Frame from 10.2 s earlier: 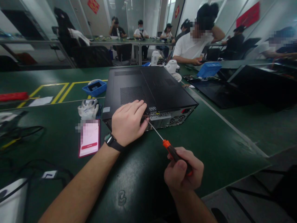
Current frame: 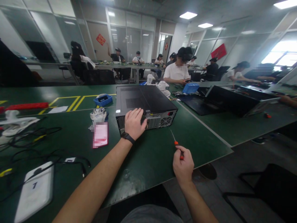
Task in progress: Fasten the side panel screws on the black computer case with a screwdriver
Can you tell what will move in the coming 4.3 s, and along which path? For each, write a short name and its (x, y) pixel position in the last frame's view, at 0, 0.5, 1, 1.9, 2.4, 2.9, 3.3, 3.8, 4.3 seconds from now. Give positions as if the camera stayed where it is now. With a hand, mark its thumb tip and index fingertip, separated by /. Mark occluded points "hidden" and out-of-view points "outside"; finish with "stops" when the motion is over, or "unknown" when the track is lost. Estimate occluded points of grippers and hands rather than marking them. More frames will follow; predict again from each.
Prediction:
orange and black screwdriver: (176, 144) (161, 133) (156, 130) stops
right hand: (178, 150)/(175, 147) (164, 141)/(161, 137) (159, 139)/(156, 135) (159, 137)/(156, 133) (159, 137)/(156, 133) (156, 138)/(153, 132) (154, 138)/(152, 131) (158, 137)/(158, 130) (157, 140)/(158, 132)

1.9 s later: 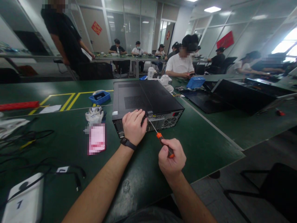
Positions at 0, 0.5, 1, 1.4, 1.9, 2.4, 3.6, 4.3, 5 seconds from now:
right hand: (164, 146)/(161, 141) (164, 146)/(160, 141) (160, 147)/(156, 141) (158, 147)/(155, 140) (163, 146)/(163, 137) (161, 149)/(163, 141) (161, 153)/(163, 144) (161, 153)/(163, 143) (164, 151)/(168, 144)

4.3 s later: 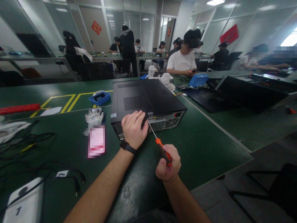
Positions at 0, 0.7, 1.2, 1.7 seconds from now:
orange and black screwdriver: (159, 143) (164, 143) (197, 112) (188, 108)
left hand: (146, 120)/(146, 114) (147, 121)/(146, 114) (130, 117)/(121, 108) (120, 116)/(114, 111)
right hand: (162, 158)/(164, 147) (165, 156)/(170, 148) (195, 118)/(197, 116) (186, 112)/(186, 113)

